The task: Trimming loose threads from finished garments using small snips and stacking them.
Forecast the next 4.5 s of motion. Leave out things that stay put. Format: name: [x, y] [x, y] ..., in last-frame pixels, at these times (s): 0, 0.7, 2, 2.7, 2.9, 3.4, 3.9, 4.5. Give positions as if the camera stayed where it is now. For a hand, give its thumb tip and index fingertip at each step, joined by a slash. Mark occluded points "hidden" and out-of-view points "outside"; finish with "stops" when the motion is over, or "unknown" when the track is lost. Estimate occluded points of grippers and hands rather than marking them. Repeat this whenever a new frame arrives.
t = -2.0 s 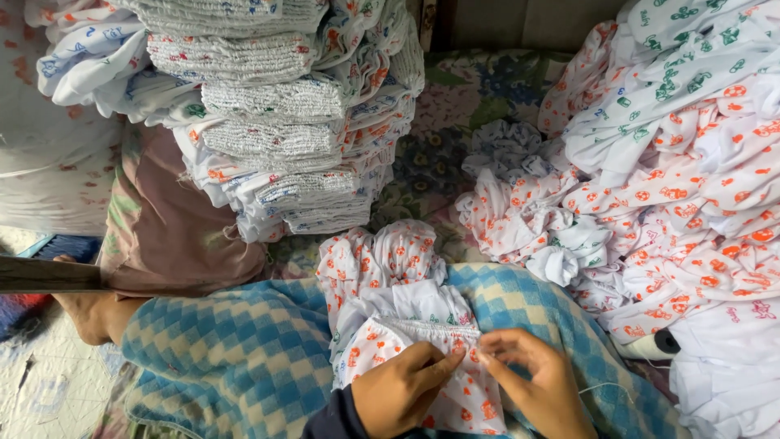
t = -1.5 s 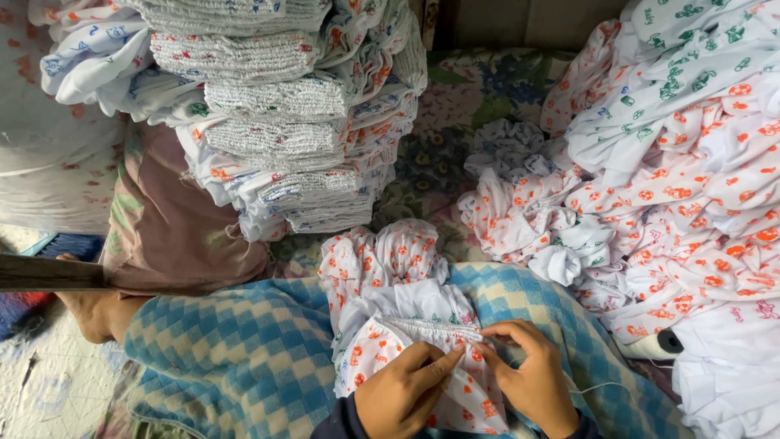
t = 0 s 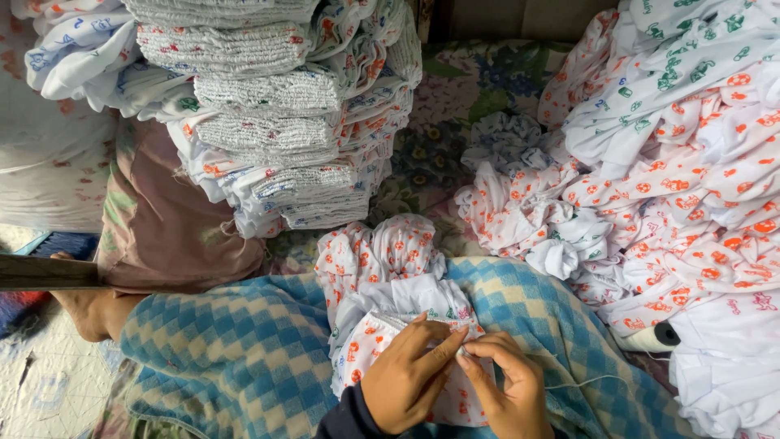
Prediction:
left hand: [441, 376]/[468, 329] [424, 389]/[452, 350] [440, 373]/[463, 330] [419, 392]/[444, 347] [425, 387]/[447, 344] [433, 379]/[456, 335] [431, 375]/[456, 330] [435, 374]/[454, 327]
right hand: [462, 363]/[463, 356] [470, 344]/[471, 326] [472, 368]/[457, 357] [465, 339]/[467, 323] [463, 343]/[467, 327] [459, 355]/[463, 318] [469, 360]/[462, 329] [456, 366]/[457, 329]

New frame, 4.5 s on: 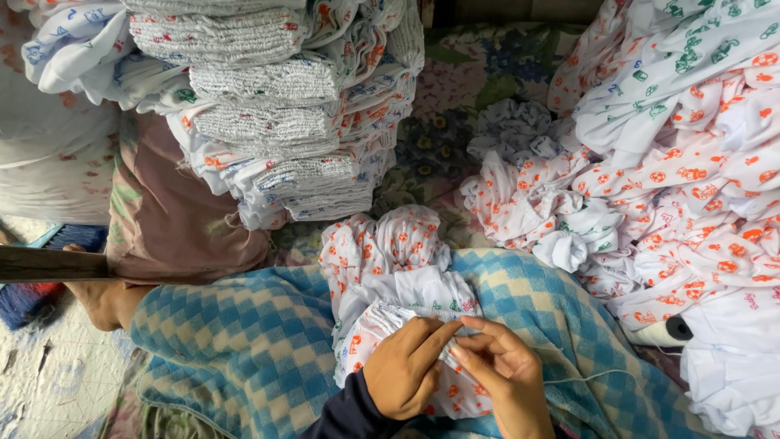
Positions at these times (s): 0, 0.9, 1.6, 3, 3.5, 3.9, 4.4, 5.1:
left hand: [437, 367]/[457, 320] [420, 387]/[444, 340] [424, 379]/[445, 327] [429, 363]/[444, 314] [425, 368]/[447, 315] [413, 386]/[441, 335] [409, 386]/[436, 333] [416, 380]/[437, 324]
right hand: [460, 359]/[462, 322] [465, 335]/[468, 320] [460, 349]/[458, 311] [454, 345]/[455, 308] [446, 362]/[450, 323] [467, 325]/[468, 311] [466, 335]/[463, 316] [447, 354]/[446, 308]

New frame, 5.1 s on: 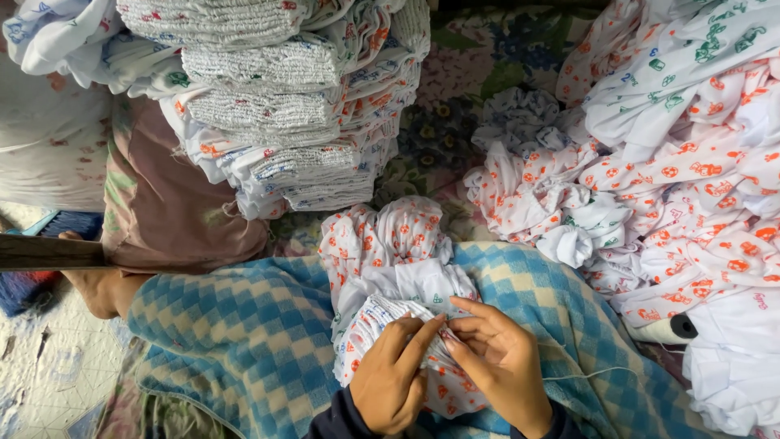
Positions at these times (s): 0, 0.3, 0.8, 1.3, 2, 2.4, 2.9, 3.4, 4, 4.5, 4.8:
left hand: [418, 376]/[441, 319] [422, 371]/[442, 317] [415, 369]/[441, 312] [420, 394]/[438, 342] [419, 389]/[439, 334] [419, 382]/[437, 324] [418, 379]/[437, 321] [412, 381]/[438, 328] [402, 392]/[428, 333] [407, 388]/[432, 324] [412, 375]/[430, 319]
right hand: [450, 349]/[450, 303] [451, 345]/[452, 303] [479, 315]/[452, 296] [454, 332]/[458, 321] [465, 332]/[465, 318] [452, 338]/[447, 332] [470, 327]/[451, 326] [468, 308]/[448, 321] [453, 333]/[452, 316] [447, 346]/[436, 334] [445, 344]/[434, 330]

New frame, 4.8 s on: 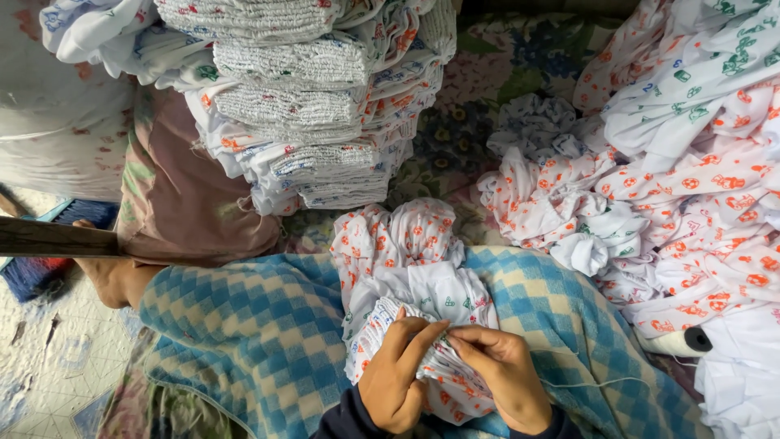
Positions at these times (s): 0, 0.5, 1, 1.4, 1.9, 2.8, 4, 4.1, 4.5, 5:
sewing needle with white thread: hidden hidden hidden hidden hidden hidden [553, 354] [511, 372] [450, 378] [450, 380]
left hand: [426, 379]/[444, 324] [428, 366]/[452, 318] [413, 394]/[448, 331] [407, 404]/[437, 338] [420, 387]/[448, 328] [423, 384]/[448, 327] [441, 373]/[463, 312] [445, 369]/[460, 307] stops
right hand: [456, 349]/[445, 334] [475, 331]/[450, 332] [466, 325]/[454, 327] [446, 336]/[456, 325] [478, 336]/[476, 309] [480, 329]/[460, 302] [558, 356]/[559, 341] [521, 379]/[514, 368] [454, 411]/[449, 406] [453, 411]/[449, 406]

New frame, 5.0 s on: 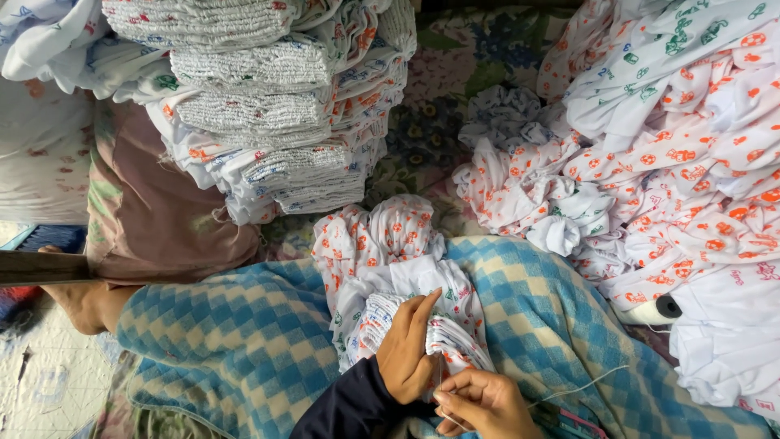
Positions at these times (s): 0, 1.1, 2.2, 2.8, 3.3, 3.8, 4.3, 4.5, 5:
sewing needle with white thread: [440, 372] [442, 368] [444, 373] [445, 380] [441, 375] [443, 372] [441, 375] [444, 372] [441, 356]
left hand: [431, 360]/[439, 294] [433, 362]/[442, 304] [438, 369]/[446, 311] [443, 374]/[451, 320] [442, 372]/[451, 320] [434, 365]/[447, 310] [437, 365]/[450, 309] [436, 368]/[454, 312] [435, 366]/[450, 321]
right hand: [444, 402]/[440, 398] [444, 393]/[441, 388] [452, 392]/[447, 395] [447, 398]/[445, 404] [447, 389]/[446, 394] [452, 401]/[447, 385] [461, 407]/[451, 385] [458, 397]/[454, 380] [446, 368]/[458, 319]

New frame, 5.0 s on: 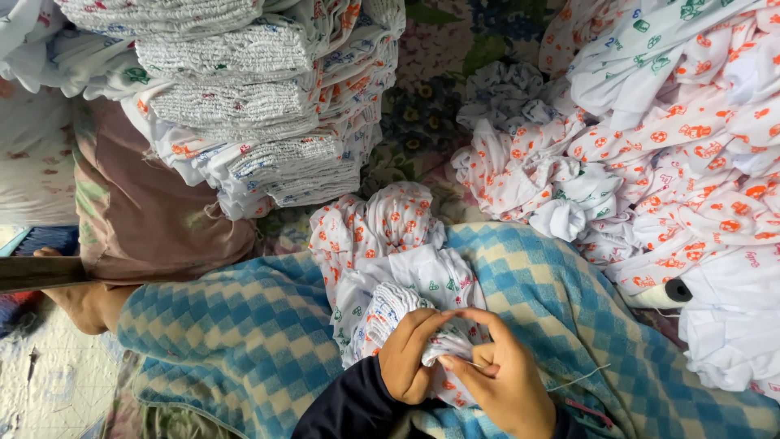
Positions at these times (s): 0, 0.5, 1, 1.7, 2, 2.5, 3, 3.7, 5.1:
sewing needle with white thread: [440, 350] [437, 306] [443, 308] [438, 331] [556, 268] [526, 287] [440, 320] [454, 329] [450, 315]
left hand: [433, 362]/[447, 315] [434, 349]/[450, 319] [434, 359]/[444, 320] [431, 366]/[437, 328] [423, 367]/[427, 331] [435, 360]/[445, 321] [434, 353]/[444, 313] [437, 363]/[443, 327] [446, 349]/[447, 318]
right hand: [445, 362]/[456, 312] [446, 352]/[443, 336] [456, 351]/[453, 334] [446, 335]/[441, 333] [569, 271]/[561, 266] [533, 311]/[536, 299] [441, 334]/[445, 336] [457, 322]/[463, 327] [463, 309]/[457, 305]

